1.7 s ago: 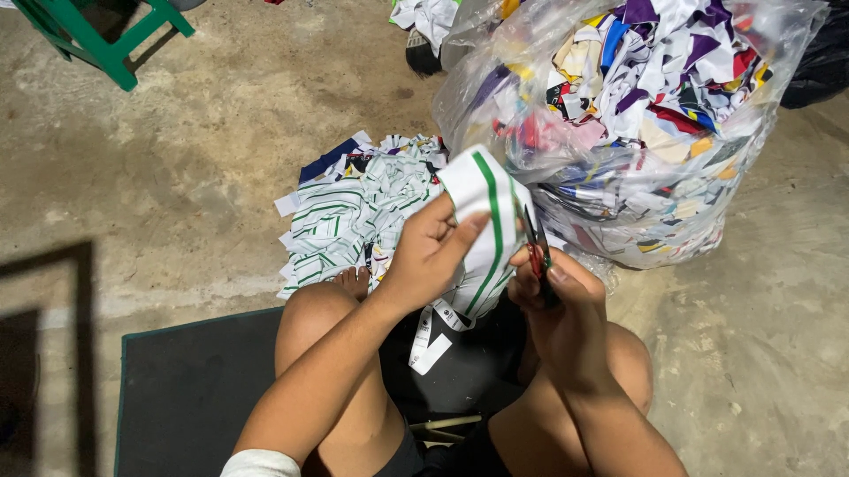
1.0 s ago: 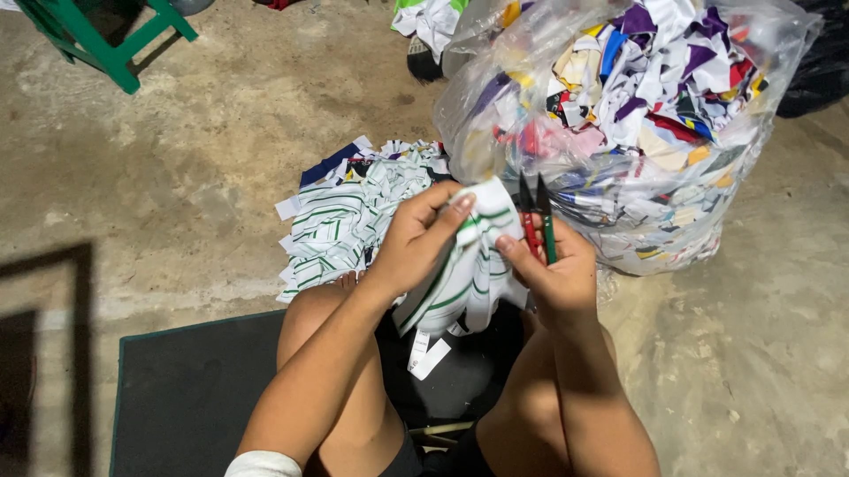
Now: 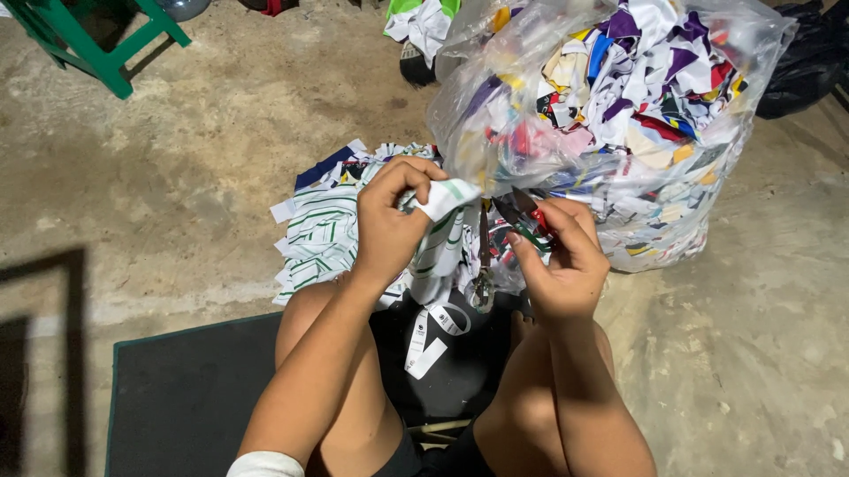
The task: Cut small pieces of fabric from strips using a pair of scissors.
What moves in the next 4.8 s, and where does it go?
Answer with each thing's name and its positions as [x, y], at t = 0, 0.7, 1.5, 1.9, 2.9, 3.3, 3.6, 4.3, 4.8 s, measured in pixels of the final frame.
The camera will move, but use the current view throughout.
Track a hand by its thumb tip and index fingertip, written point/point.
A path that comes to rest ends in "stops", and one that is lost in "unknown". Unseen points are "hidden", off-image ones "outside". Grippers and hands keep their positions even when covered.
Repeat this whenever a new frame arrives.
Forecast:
white fabric piece with green stripes: [442, 236] [446, 256] [457, 256] [452, 231] [457, 222] [459, 222] [457, 219] [458, 221] [465, 223]
red and green thread snips: [527, 220] [533, 216] [550, 196] [498, 226] [495, 223] [497, 223] [494, 223] [496, 222] [501, 227]
left hand: [445, 189]/[423, 204] [450, 203]/[455, 219] [456, 211]/[474, 223] [423, 155]/[445, 182] [429, 175]/[436, 211] [435, 175]/[434, 215] [426, 175]/[434, 210] [424, 181]/[447, 198] [437, 191]/[457, 208]
right hand: [512, 230]/[533, 203] [516, 228]/[538, 197] [556, 218]/[529, 199] [518, 235]/[485, 227] stops

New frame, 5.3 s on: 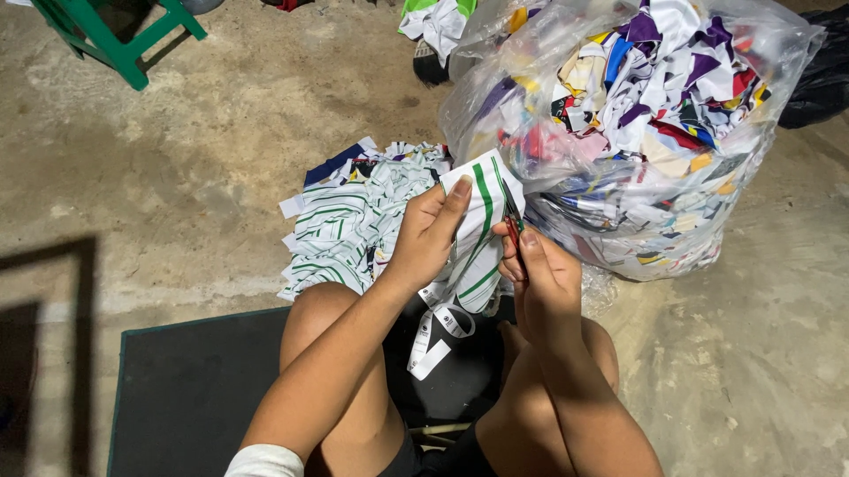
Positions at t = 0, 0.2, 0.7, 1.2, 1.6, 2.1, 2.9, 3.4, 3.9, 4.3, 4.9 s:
white fabric piece with green stripes: [478, 225] [478, 225] [459, 224] [467, 280] [482, 287] [509, 219] [508, 205] [471, 184] [479, 172] [465, 171] [439, 167]
red and green thread snips: [515, 231] [515, 231] [511, 233] [529, 243] [574, 213] [578, 212] [566, 189] [521, 179] [543, 179] [543, 186] [509, 240]
left hand: [452, 190]/[473, 206] [452, 187]/[473, 207] [428, 165]/[452, 197] [498, 235]/[520, 209] [478, 254]/[474, 248] [531, 298]/[545, 246] [495, 185]/[500, 211] [470, 171]/[458, 174] [471, 165]/[463, 167] [462, 155]/[459, 157] [486, 174]/[457, 154]
right hand: [528, 235]/[497, 229] [528, 238]/[497, 231] [526, 239]/[492, 235] [499, 252]/[496, 246] [551, 217]/[553, 228] [554, 214]/[555, 228] [539, 187]/[540, 192] [493, 176]/[502, 186] [498, 185]/[514, 191] [519, 191]/[517, 192] [526, 246]/[486, 245]

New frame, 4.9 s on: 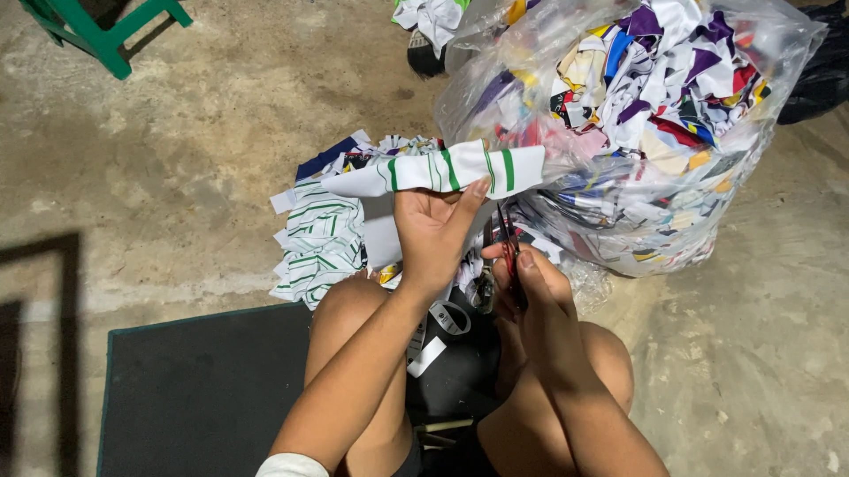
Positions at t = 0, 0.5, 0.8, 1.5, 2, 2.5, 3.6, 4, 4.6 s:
white fabric piece with green stripes: [438, 174] [440, 175] [435, 183] [489, 205] [520, 224] [511, 222] [511, 229] [508, 228] [497, 226]
red and green thread snips: [509, 249] [508, 246] [507, 246] [567, 238] [582, 223] [570, 217] stops
left hand: [487, 182]/[456, 160] [485, 183]/[450, 167] [493, 189]/[465, 171] [516, 217]/[497, 212] [516, 199]/[522, 224] [497, 198]/[496, 215] [500, 213]/[491, 229] [490, 204]/[492, 224] [484, 196]/[489, 202]
right hand: [527, 256]/[485, 253] [520, 247]/[484, 245] [520, 245]/[486, 242] [544, 217]/[543, 230] [549, 207]/[551, 217] [540, 207]/[541, 219] [536, 216]/[537, 227] stops

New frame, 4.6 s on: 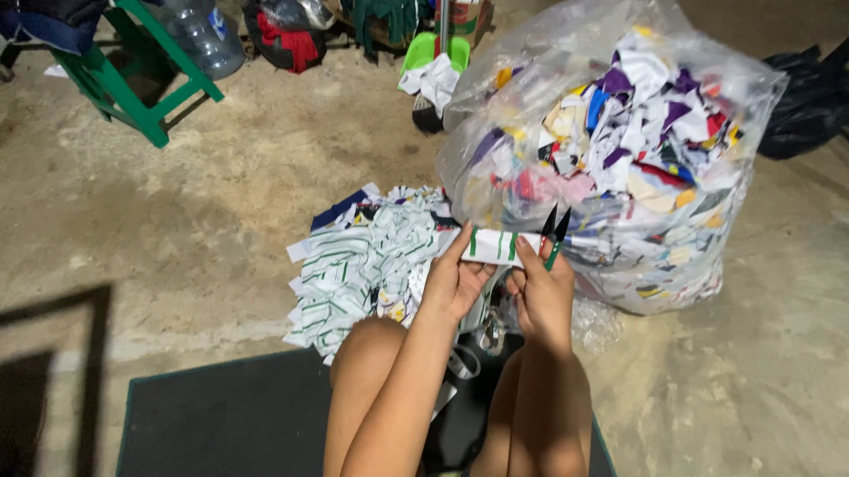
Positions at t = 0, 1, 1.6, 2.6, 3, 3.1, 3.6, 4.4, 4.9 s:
white fabric piece with green stripes: [488, 248] [482, 238] [462, 218] [464, 224] [467, 226] [467, 226] [470, 231] [472, 233] [464, 231]
red and green thread snips: [553, 240] [562, 238] [511, 280] [495, 280] [497, 278] [498, 278] [502, 276] [502, 277] [497, 283]
left hand: [474, 221]/[480, 227] [480, 218]/[481, 229] [452, 217]/[449, 204] [461, 225]/[461, 212] [464, 225]/[462, 210] [466, 226]/[461, 210] [480, 233]/[477, 221] [482, 233]/[476, 221] [472, 230]/[466, 223]
right hand: [521, 236]/[523, 242] [530, 241]/[529, 237] [528, 279]/[489, 287] [512, 281]/[479, 303] [511, 280]/[481, 308] [513, 281]/[486, 309] [516, 279]/[493, 307] [514, 281]/[496, 310] [508, 281]/[492, 317]

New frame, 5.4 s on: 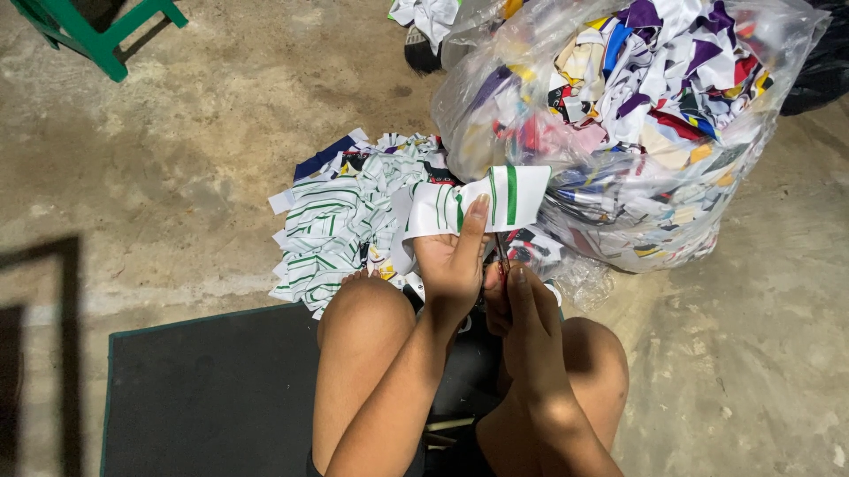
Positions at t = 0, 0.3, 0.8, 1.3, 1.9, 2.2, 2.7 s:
white fabric piece with green stripes: [468, 203] [465, 202] [478, 209] [480, 216] stops
red and green thread snips: [503, 262] [499, 262] [515, 260] [521, 257] stops
left hand: [482, 205]/[471, 196] [483, 201]/[469, 223] [503, 211]/[498, 227] [512, 219]/[507, 235] [511, 215]/[503, 234] [513, 217]/[504, 234] [518, 221]/[514, 244]
right hand: [517, 267]/[501, 304] [514, 267]/[487, 291] [531, 262]/[502, 296] [537, 261]/[506, 293] stops

